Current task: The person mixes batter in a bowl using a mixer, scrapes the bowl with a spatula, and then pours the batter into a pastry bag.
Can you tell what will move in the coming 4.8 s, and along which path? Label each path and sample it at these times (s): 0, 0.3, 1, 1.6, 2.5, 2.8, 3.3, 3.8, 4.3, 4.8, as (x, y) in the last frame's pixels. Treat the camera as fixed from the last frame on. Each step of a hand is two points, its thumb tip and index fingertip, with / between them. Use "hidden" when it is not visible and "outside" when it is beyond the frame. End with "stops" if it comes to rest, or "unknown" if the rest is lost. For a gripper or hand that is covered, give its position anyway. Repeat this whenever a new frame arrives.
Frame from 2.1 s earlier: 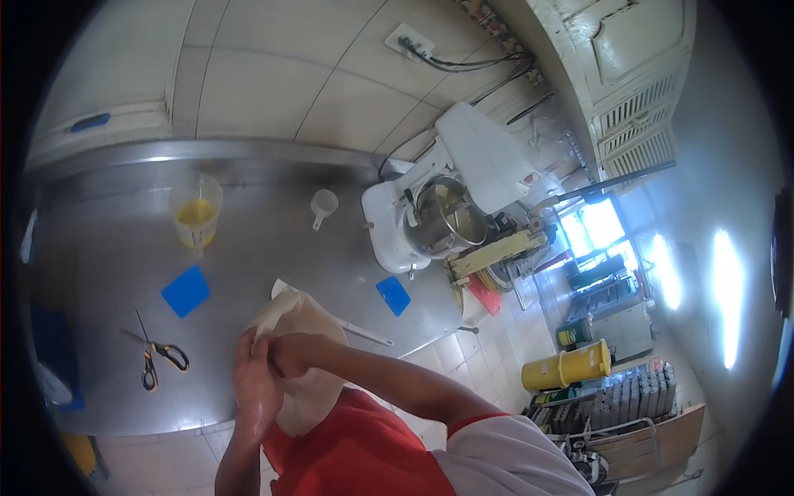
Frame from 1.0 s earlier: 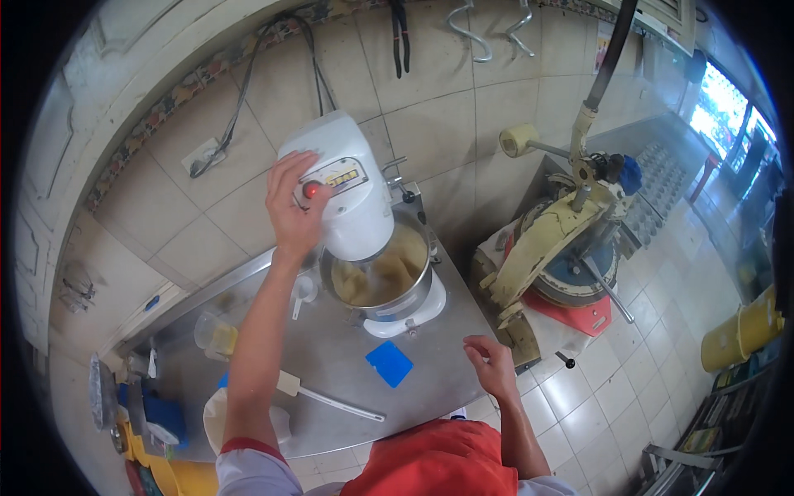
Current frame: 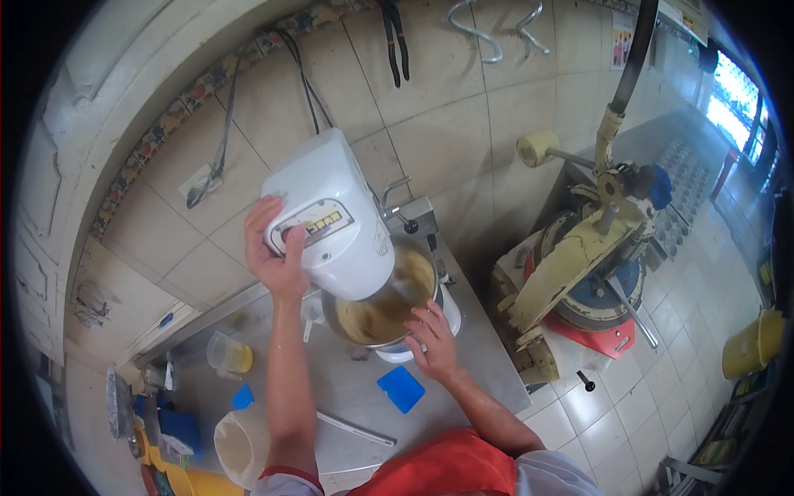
left hand: (299, 222)/(282, 203) (298, 225)/(280, 206) (304, 228)/(282, 207) (307, 234)/(277, 211) (303, 240)/(267, 214) (302, 233)/(271, 206) (298, 226)/(276, 201) (295, 227)/(276, 201) (325, 318)/(327, 307) (431, 394)/(404, 363)
right hand: (408, 335)/(408, 323) (428, 315)/(426, 305) (395, 196)/(394, 199) (393, 182)/(392, 185) (406, 211)/(403, 209) (417, 229)/(412, 225) (468, 341)/(468, 332) (470, 372)/(469, 368) (472, 372)/(471, 369) (413, 302)/(412, 292)

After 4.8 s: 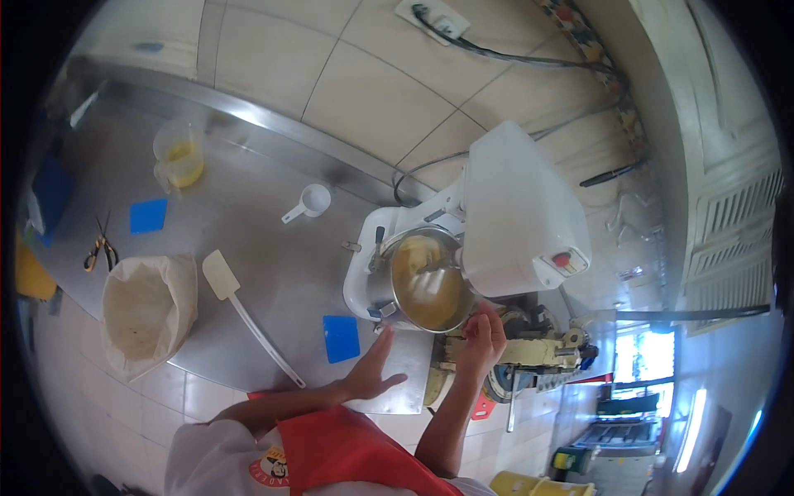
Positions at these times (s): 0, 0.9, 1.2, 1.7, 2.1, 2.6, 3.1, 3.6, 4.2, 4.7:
steel mixing bowl: (428, 280) (426, 276) (424, 275) (424, 279) (426, 280) (425, 279) (426, 280) (430, 280) (405, 349) (392, 372)
metal flat beater paddle: (433, 275) (433, 275) (433, 275) (433, 275) (424, 271) (417, 271) (420, 279) (441, 292) (436, 335) (412, 375)
left hand: (404, 376)/(393, 334) (386, 292)/(382, 270) (387, 290)/(383, 267) (385, 295)/(380, 272) (387, 296)/(383, 273) (384, 294)/(380, 270) (385, 294)/(380, 272) (389, 293)/(387, 270) (358, 340)/(366, 316) (348, 364)/(358, 340)
right hand: (483, 317)/(481, 306) (460, 317)/(445, 299) (455, 308)/(434, 286) (438, 285)/(435, 272) (430, 266)/(430, 265) (419, 274)/(424, 270) (414, 286)/(421, 280) (445, 301)/(450, 293) (447, 344)/(447, 340) (415, 381)/(421, 381)

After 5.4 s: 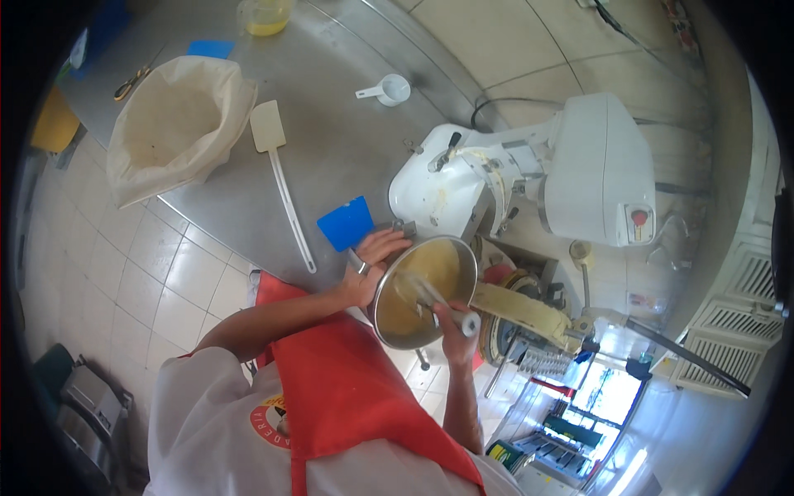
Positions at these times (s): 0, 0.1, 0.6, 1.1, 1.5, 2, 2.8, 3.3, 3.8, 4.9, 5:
metal flat beater paddle: (433, 299) (441, 293) (460, 287) (472, 295) (454, 296) (457, 280) (433, 258) (454, 253) (454, 238) stops
white long-handled spatula: (282, 185) (282, 185) (282, 185) (282, 185) (282, 185) (295, 190) (514, 291) (454, 312) (434, 341) (444, 317) (425, 326)
left hand: (380, 260)/(403, 241) (381, 258)/(401, 240) (379, 251)/(379, 229) (451, 326)/(471, 287) (473, 289)/(486, 265) (474, 287)/(467, 263) (444, 230)/(442, 213) (457, 215)/(449, 201) (451, 195)/(446, 182) (439, 209)/(435, 195) (435, 206)/(432, 192)
right hand: (438, 308)/(441, 310) (447, 306)/(447, 308) (482, 290)/(479, 292) (453, 299)/(465, 284) (409, 293)/(424, 262) (286, 212)/(303, 200) (497, 356)/(517, 335) (448, 366)/(458, 345) (445, 391)/(450, 372) (446, 370)/(454, 349) (436, 375)/(442, 353)

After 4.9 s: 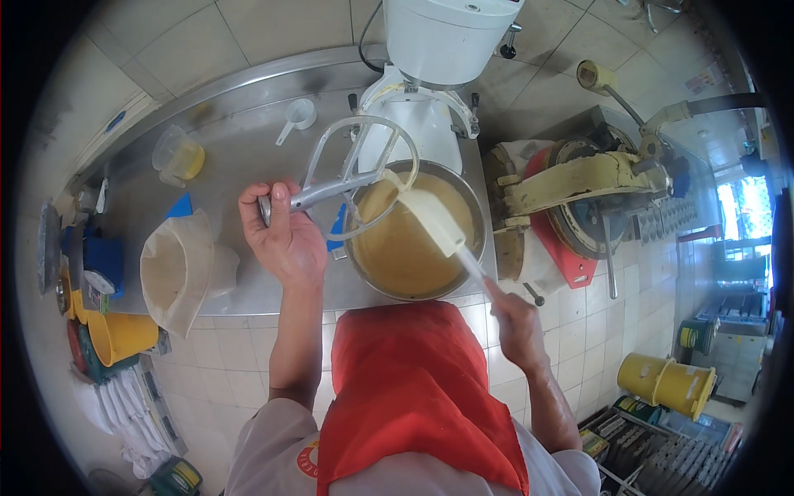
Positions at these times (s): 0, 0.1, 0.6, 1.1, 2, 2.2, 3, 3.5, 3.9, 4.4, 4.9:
metal flat beater paddle: (347, 184) (352, 182) (364, 198) (357, 238) (371, 187) (372, 192) (351, 207) (354, 201) (388, 214) (373, 204) (342, 144)
white long-handled spatula: (462, 252) (451, 273) (466, 260) (490, 245) (479, 278) (470, 272) (470, 268) (478, 266) (482, 248) (457, 258) (481, 264)
left hand: (277, 192)/(266, 187) (276, 192)/(267, 186) (271, 197)/(265, 190) (272, 215)/(295, 153) (304, 204)/(334, 128) (339, 203)/(361, 132) (260, 175)/(289, 111) (277, 180)/(309, 111) (352, 181)/(373, 123) (280, 132)/(296, 99) (263, 147)/(258, 150)
right hand: (499, 306)/(488, 279) (492, 317)/(479, 291) (498, 321)/(489, 290) (527, 304)/(521, 271) (517, 326)/(506, 302) (511, 321)/(496, 299) (512, 309)/(498, 289) (509, 307)/(499, 286) (512, 300)/(497, 276) (487, 308)/(472, 284) (497, 321)/(498, 292)

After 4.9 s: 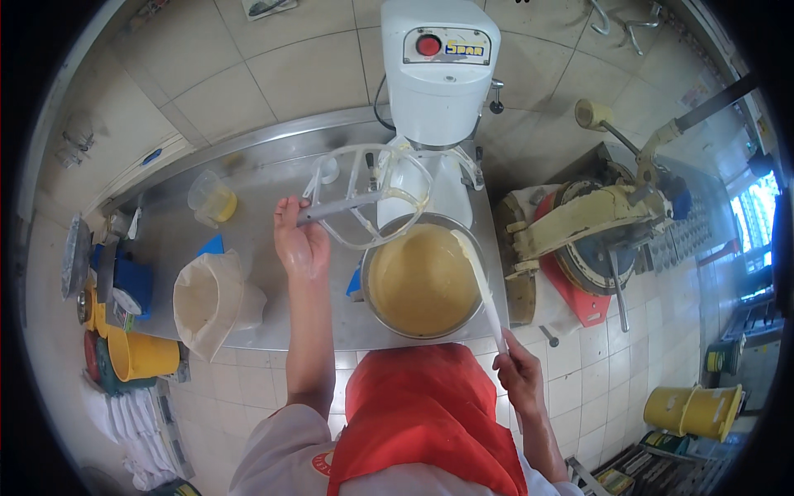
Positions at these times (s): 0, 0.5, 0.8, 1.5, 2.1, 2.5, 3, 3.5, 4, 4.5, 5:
metal flat beater paddle: (360, 198) (399, 207) (385, 210) (353, 13) (432, 5) (430, 6) (430, 6) (433, 1) outside outside outside
white long-handled spatula: (486, 304) (467, 291) (454, 302) (495, 292) (512, 286) (505, 300) (513, 260) (539, 209) (517, 180) (524, 193) (532, 222)
left hand: (293, 199)/(289, 201) (342, 221)/(331, 230) (326, 219)/(318, 224) (273, 66)/(291, 67) outside/(362, 6) (350, 318)/(361, 319) (368, 289)/(357, 276) (362, 21)/(362, 7) (356, 8)/outside (347, 5)/outside (314, 0)/outside
right hand: (501, 356)/(503, 329) (487, 334)/(474, 308) (484, 345)/(467, 320) (513, 333)/(503, 313) (525, 335)/(519, 306) (508, 346)/(510, 312) (521, 310)/(516, 274) (541, 260)/(539, 219) (520, 248)/(519, 195) (516, 257)/(525, 209) (526, 293)/(527, 244)

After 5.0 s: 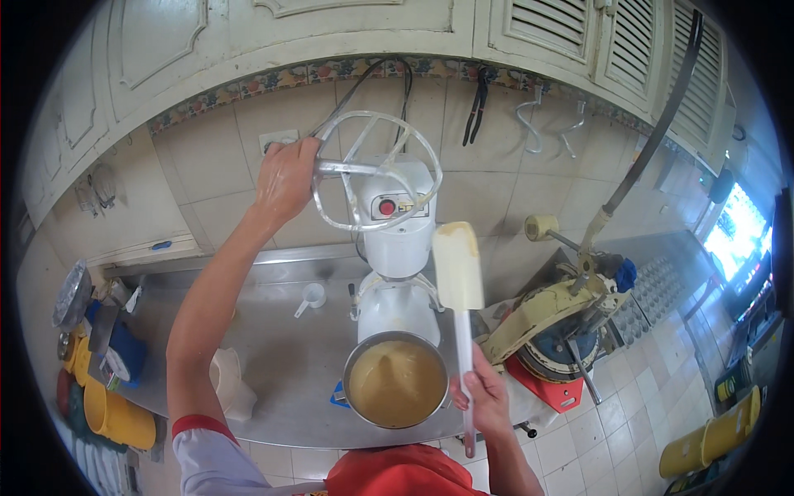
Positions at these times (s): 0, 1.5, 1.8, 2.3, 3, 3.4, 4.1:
steel mixing bowl: (395, 379) (395, 379) (395, 379) (395, 379) (404, 380) (333, 434) (293, 404)
metal flat beater paddle: (370, 171) (376, 161) (397, 175) (373, 181) stops
white long-handled spatula: (463, 325) (467, 335) (474, 358) (470, 368) (424, 379) (388, 424) (350, 422)
left hand: (315, 169)/(314, 153) (328, 192)/(322, 179) (344, 188)/(342, 173) (322, 351)/(315, 341) (359, 354)/(368, 345) (294, 410)/(310, 402) (274, 382)/(280, 367)
right hand: (463, 375)/(462, 341) (479, 380)/(469, 350) (480, 397)/(474, 373) (480, 402)/(471, 382) (462, 402)/(443, 385) (420, 444)/(405, 425) (367, 416)/(359, 410)

